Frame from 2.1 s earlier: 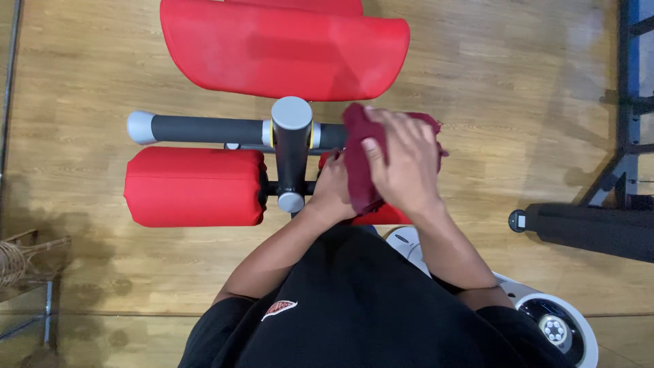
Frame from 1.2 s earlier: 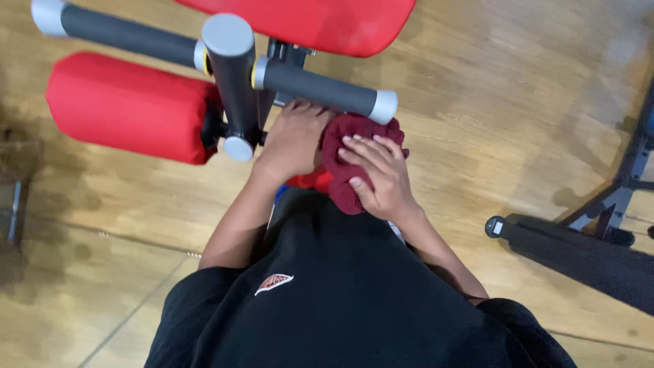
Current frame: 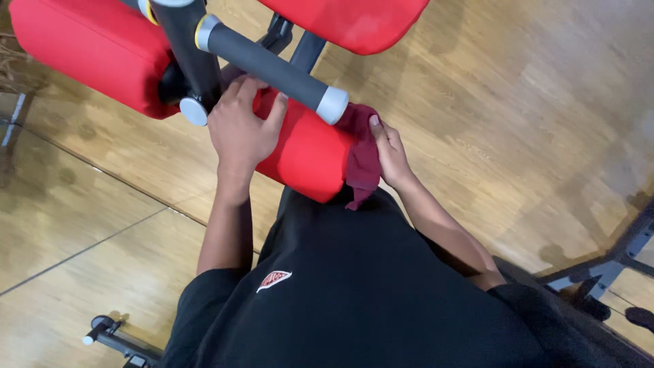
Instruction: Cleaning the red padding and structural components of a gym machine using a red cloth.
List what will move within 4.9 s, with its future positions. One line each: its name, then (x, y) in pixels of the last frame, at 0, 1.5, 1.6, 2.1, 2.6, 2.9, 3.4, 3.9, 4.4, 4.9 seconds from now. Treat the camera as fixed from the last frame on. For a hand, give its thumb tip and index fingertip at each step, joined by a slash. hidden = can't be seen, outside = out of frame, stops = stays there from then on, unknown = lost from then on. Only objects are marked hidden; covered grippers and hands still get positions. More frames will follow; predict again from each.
dark red cleaning cloth: (363, 151) (363, 126) (361, 97) (338, 99) (372, 95) (350, 105) (371, 137) (378, 140) (377, 102) (354, 148)
left hand: (285, 96)/(269, 89) (346, 114)/(336, 118) (346, 113)/(331, 111) (329, 129)/(330, 128) (315, 133)/(321, 132) (308, 145)/(287, 140) (340, 114)/(303, 107) (338, 116)/(304, 108) (336, 118)/(305, 109) (323, 124)/(301, 109)
right hand: (370, 112)/(357, 134) (379, 102)/(354, 96) (391, 75)/(370, 67) (374, 154)/(337, 138) (397, 54)/(368, 57) (370, 141)/(346, 109) (375, 111)/(362, 121) (383, 114)/(363, 119) (399, 110)/(370, 107) (385, 170)/(361, 164)

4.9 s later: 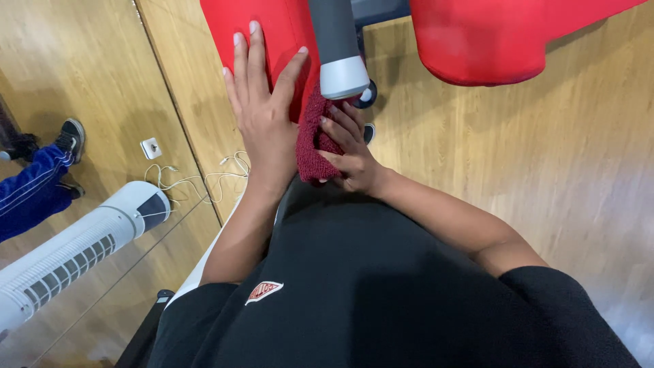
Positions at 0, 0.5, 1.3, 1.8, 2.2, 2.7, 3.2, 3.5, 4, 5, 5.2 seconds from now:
dark red cleaning cloth: (320, 135) (322, 133) (322, 132) (323, 132) (323, 135) (324, 132) (339, 128) (358, 119) (381, 121) (329, 115) (337, 117)
left hand: (312, 87)/(306, 51) (309, 88)/(306, 50) (314, 87)/(304, 52) (315, 88)/(306, 52) (314, 87)/(305, 53) (312, 91)/(305, 55) (325, 95)/(310, 61) (320, 91)/(306, 59) (302, 90)/(248, 43) (300, 86)/(257, 25) (288, 90)/(253, 35)
right hand: (325, 180)/(312, 154) (328, 180)/(311, 156) (327, 172)/(309, 155) (327, 171)/(312, 153) (326, 172)/(310, 152) (327, 172)/(311, 154) (347, 150)/(357, 97) (382, 115)/(363, 108) (418, 138)/(388, 122) (324, 120)/(323, 92) (347, 114)/(338, 90)

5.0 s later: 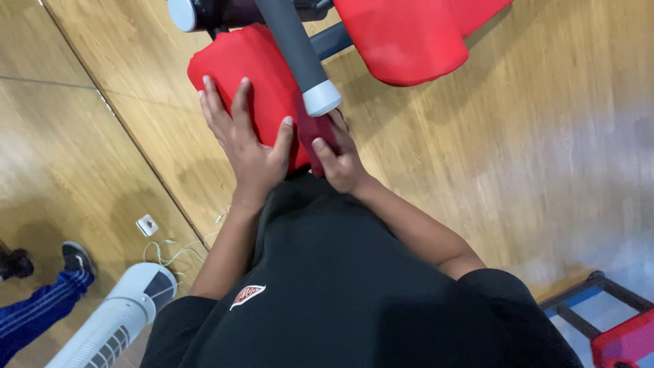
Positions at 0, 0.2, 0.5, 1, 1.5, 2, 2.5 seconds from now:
dark red cleaning cloth: (318, 136) (325, 136) (329, 140) (339, 133) (330, 139) (305, 136) (339, 142)
left hand: (291, 118)/(248, 81) (283, 123)/(246, 89) (284, 131)/(265, 96) (286, 133)/(282, 106) (300, 130)/(299, 123) (287, 132)/(287, 128) (297, 127)/(297, 125)
right hand: (315, 140)/(307, 120) (332, 131)/(319, 115) (336, 140)/(338, 114) (349, 164)/(361, 152) (332, 130)/(325, 117) (304, 181)/(310, 147) (342, 140)/(330, 128)

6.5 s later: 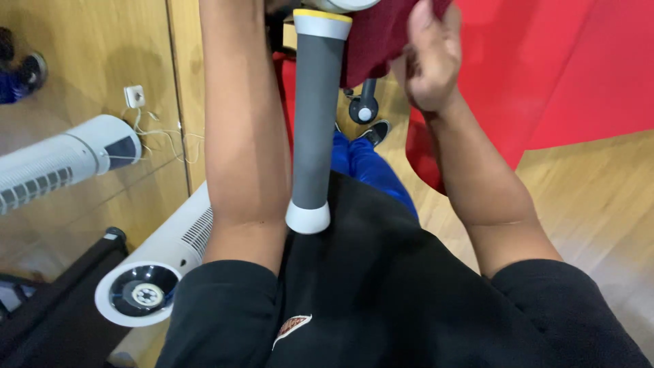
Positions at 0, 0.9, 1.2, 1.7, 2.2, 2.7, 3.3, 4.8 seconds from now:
dark red cleaning cloth: (380, 36) outside outside outside outside (393, 3) outside (406, 18)
right hand: (413, 21)/(408, 8) (377, 35)/outside outside outside (385, 24)/(387, 15) (381, 17)/outside (392, 32)/outside (379, 53)/(386, 48)

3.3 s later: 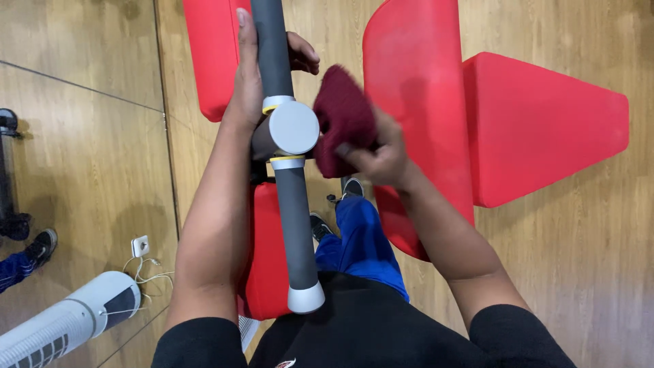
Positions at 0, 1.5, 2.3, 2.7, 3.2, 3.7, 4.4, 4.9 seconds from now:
dark red cleaning cloth: (342, 119) (340, 141) (343, 138) (341, 138) (352, 140) (327, 131) (367, 111) (333, 143)
left hand: (240, 16)/(312, 60) (283, 18)/(285, 25) (326, 128)/(345, 72) (300, 139)/(341, 77) (291, 136)/(334, 76) (223, 135)/(315, 43) (215, 144)/(292, 36) (217, 153)/(297, 39)
right hand: (332, 151)/(339, 104) (330, 164)/(333, 160) (339, 162)/(333, 144) (335, 161)/(329, 143) (358, 157)/(352, 128) (332, 149)/(318, 115) (400, 127)/(401, 90) (345, 146)/(325, 117)

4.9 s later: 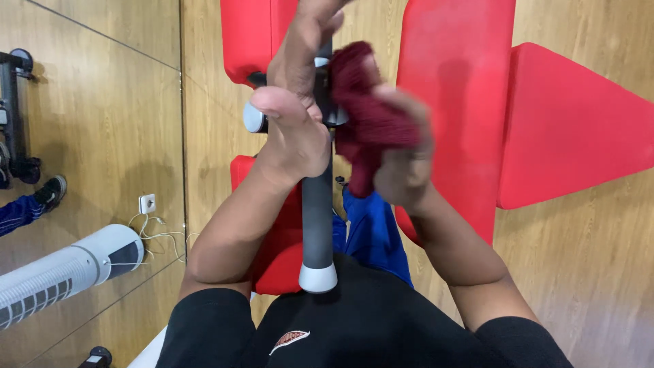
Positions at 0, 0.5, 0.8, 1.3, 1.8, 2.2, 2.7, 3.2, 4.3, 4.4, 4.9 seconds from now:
dark red cleaning cloth: (368, 118) (401, 92) (361, 119) (360, 132) (364, 127) (378, 122) (355, 151) (372, 119) (357, 152) (360, 146) (351, 160)
left hand: (252, 111)/outside (307, 102)/(386, 18) (330, 88)/(392, 27) (376, 86)/(399, 50) (363, 70)/(391, 46) (372, 76)/(390, 53) (374, 72)/(389, 58) (368, 72)/(389, 65) (373, 72)/(389, 66) stops
right hand: (381, 123)/(363, 88) (461, 75)/(438, 52) (398, 130)/(352, 81) (392, 133)/(354, 116) (361, 135)/(381, 111) (383, 116)/(391, 85) (363, 97)/(349, 86) (403, 96)/(404, 67) (360, 106)/(352, 74) (368, 109)/(361, 80) (350, 105)/(342, 68)

